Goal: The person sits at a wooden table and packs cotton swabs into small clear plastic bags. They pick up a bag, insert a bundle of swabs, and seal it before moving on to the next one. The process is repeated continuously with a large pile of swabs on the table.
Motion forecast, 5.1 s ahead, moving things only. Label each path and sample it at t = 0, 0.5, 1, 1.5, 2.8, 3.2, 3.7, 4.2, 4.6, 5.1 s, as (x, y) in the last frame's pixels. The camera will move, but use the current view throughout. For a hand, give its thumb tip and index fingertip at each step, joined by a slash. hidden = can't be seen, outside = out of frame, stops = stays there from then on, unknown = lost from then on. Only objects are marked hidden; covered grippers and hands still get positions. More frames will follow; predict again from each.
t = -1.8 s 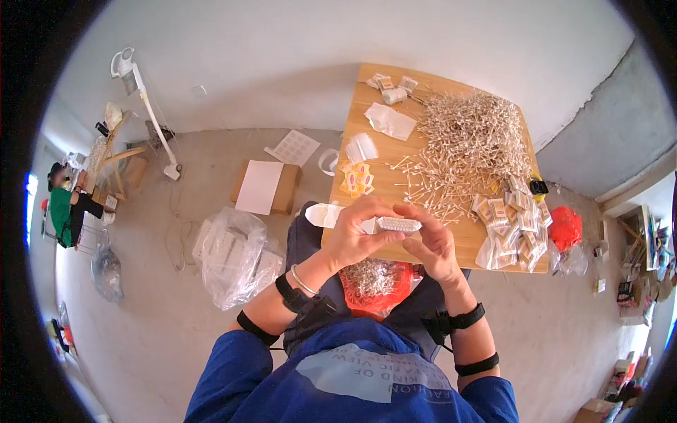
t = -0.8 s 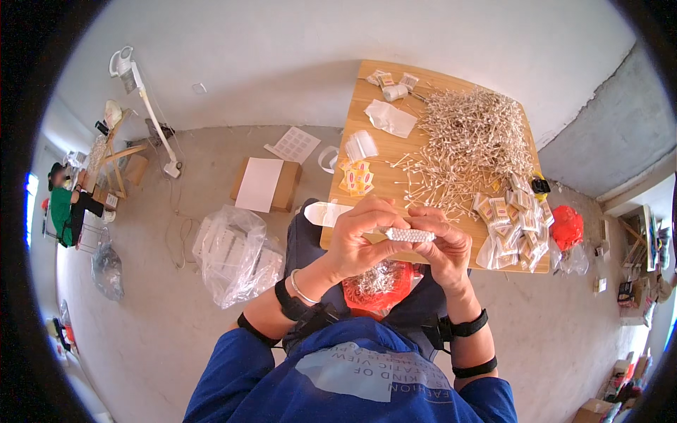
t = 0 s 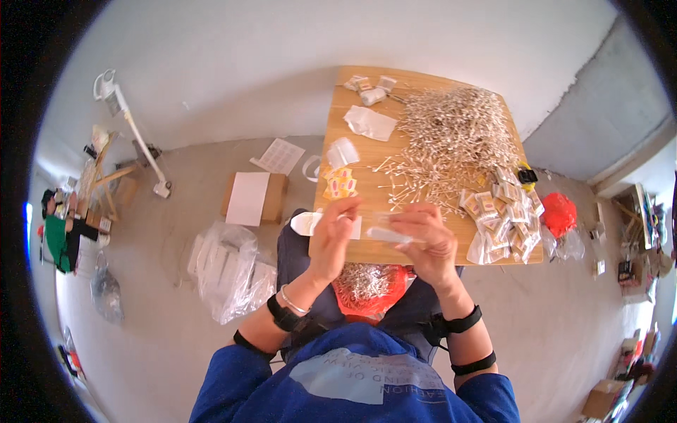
clear bag filled with cotton swabs: (389, 233) (377, 238) (377, 247) (376, 246) (371, 242) (368, 241) (505, 223) hidden hidden hidden
left hand: (357, 221)/(362, 207) (369, 241)/(369, 230) (371, 246)/(371, 238) (373, 246)/(372, 244) (365, 244)/(364, 241) (361, 243)/(359, 235) (363, 245)/(364, 242) (368, 240)/(367, 231) stops
right hand: (390, 249)/(390, 230) (392, 245)/(391, 223) (381, 245)/(382, 238) (380, 246)/(381, 244) (377, 246)/(379, 243) (377, 244)/(376, 240) (508, 221)/(512, 224) (421, 203)/(436, 191) (416, 154)/(425, 135) (416, 185)/(421, 170)

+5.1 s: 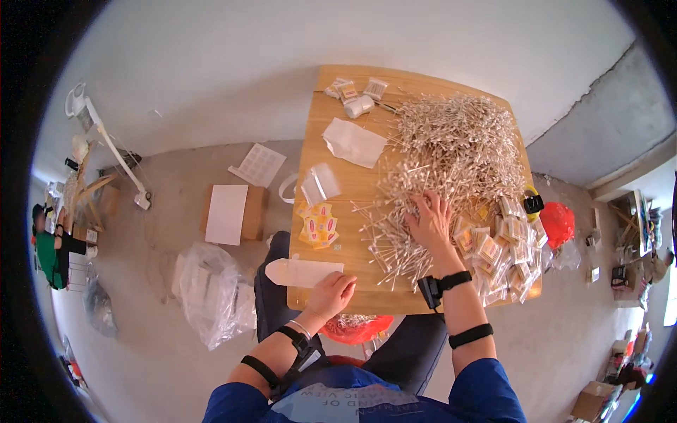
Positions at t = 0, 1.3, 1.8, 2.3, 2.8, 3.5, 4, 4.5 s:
small empty clear plastic bag: hidden (324, 179) (358, 201) (326, 253) (288, 266) (287, 263) (278, 264) (275, 268)
left hand: (353, 285)/(353, 280) (360, 284)/(359, 277) (360, 282)/(360, 275) (309, 244)/(322, 254) (277, 259)/(284, 259) (273, 263)/(275, 261) (269, 269)/(269, 266) (281, 275)/(270, 268)
right hand: (407, 217)/(414, 198) (331, 205)/(326, 187) (359, 199)/(358, 194) (342, 259)/(333, 256) (301, 268)/(291, 264) (294, 275)/(292, 274) (290, 266)/(292, 272) (279, 264)/(285, 270)

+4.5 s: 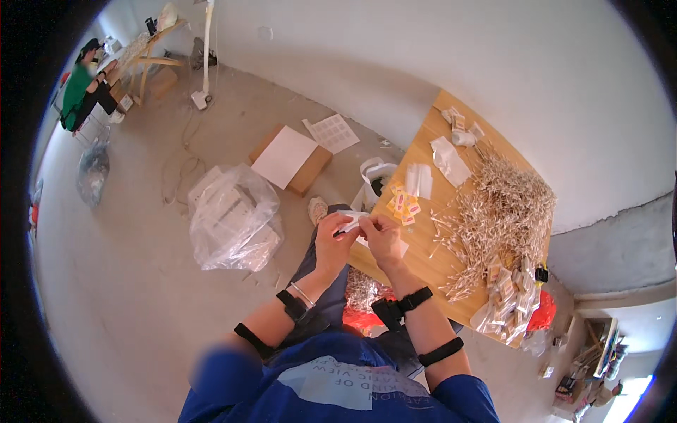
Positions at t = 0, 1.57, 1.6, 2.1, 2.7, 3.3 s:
small empty clear plastic bag: (353, 220) (348, 213) (348, 214) (338, 201) (336, 213) (343, 218)
left hand: (355, 229)/(347, 218) (340, 214)/(335, 214) (341, 215)/(336, 215) (336, 215)/(331, 208) (334, 215)/(322, 215) (347, 228)/(332, 222)
right hand: (361, 218)/(360, 226) (355, 226)/(359, 228) (356, 225)/(360, 227) (355, 209)/(356, 207) (354, 213)/(353, 211) (363, 213)/(362, 210)

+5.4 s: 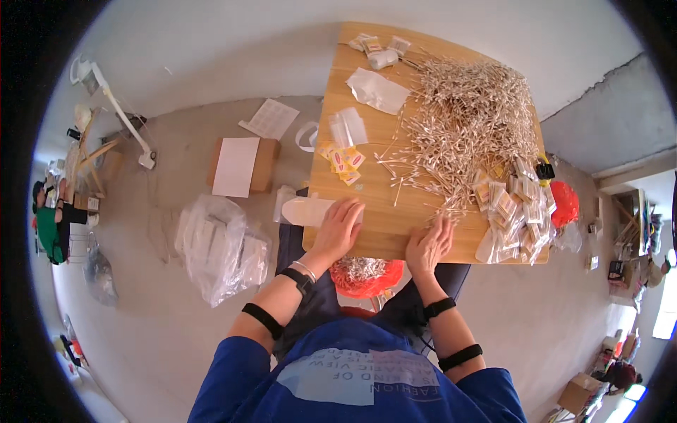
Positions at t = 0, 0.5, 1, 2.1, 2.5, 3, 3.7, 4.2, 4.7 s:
left hand: (357, 225)/(360, 204) (358, 228)/(358, 204) (356, 222)/(350, 195) stops
right hand: (415, 231)/(440, 214) (388, 217)/(394, 191) (386, 223)/(395, 204) (382, 258)/(378, 255) (373, 272)/(373, 269) (375, 267)/(371, 262) (400, 227)/(399, 212) (379, 250)/(376, 234) (373, 268)/(379, 267)

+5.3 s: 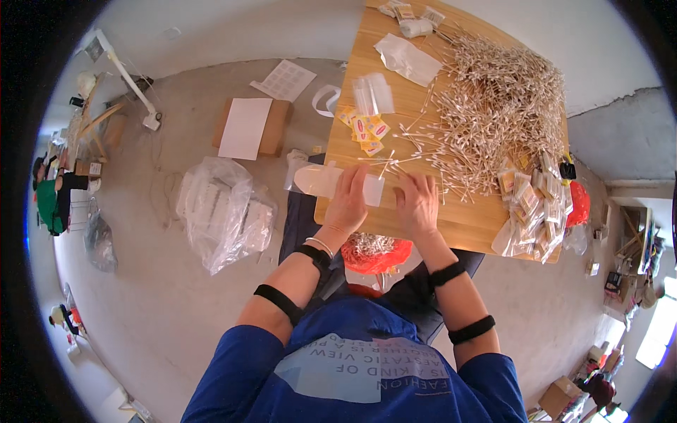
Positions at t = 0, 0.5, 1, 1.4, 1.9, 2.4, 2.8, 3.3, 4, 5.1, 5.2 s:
small bunch of cotton swabs: (400, 174) (394, 185) (385, 175) (385, 176) (376, 189) (373, 191) stops
left hand: (360, 191)/(364, 164) (357, 185)/(346, 157) (351, 185)/(341, 157) (353, 184)/(344, 158) (359, 186)/(357, 162) (353, 186)/(353, 162) (345, 177)/(343, 158) (355, 182)/(357, 165) (357, 187)/(361, 164) (347, 179)/(349, 158) (346, 178)/(348, 157)
right hand: (398, 192)/(400, 180) (393, 193)/(395, 186) (386, 172)/(385, 162) (388, 171)/(389, 167) (394, 223)/(393, 216) (387, 170)/(390, 163) (386, 188)/(386, 182) (403, 180)/(405, 173) (387, 186)/(387, 180) (386, 207)/(388, 198) (385, 206)/(387, 198)

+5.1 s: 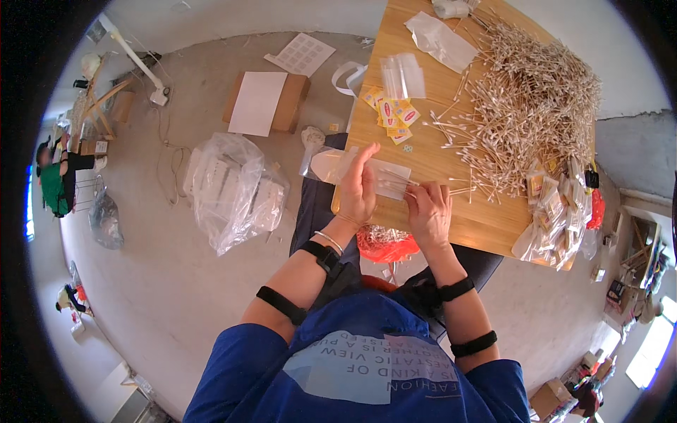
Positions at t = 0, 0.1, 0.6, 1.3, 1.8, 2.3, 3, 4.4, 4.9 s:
left hand: (369, 168)/(373, 145) (368, 167)/(372, 144) (366, 163)/(368, 142) (370, 193)/(366, 174) (370, 197)/(367, 174) (383, 171)/(383, 146) (390, 186)/(394, 174) (370, 172)/(371, 149) (369, 173)/(372, 149)
right hand: (408, 199)/(411, 189) (408, 198)/(410, 189) (406, 196)/(408, 192) (409, 203)/(411, 199) (409, 198)/(416, 185) (406, 185)/(415, 161) (459, 196)/(473, 178) (395, 168)/(392, 164) (423, 178)/(417, 160)

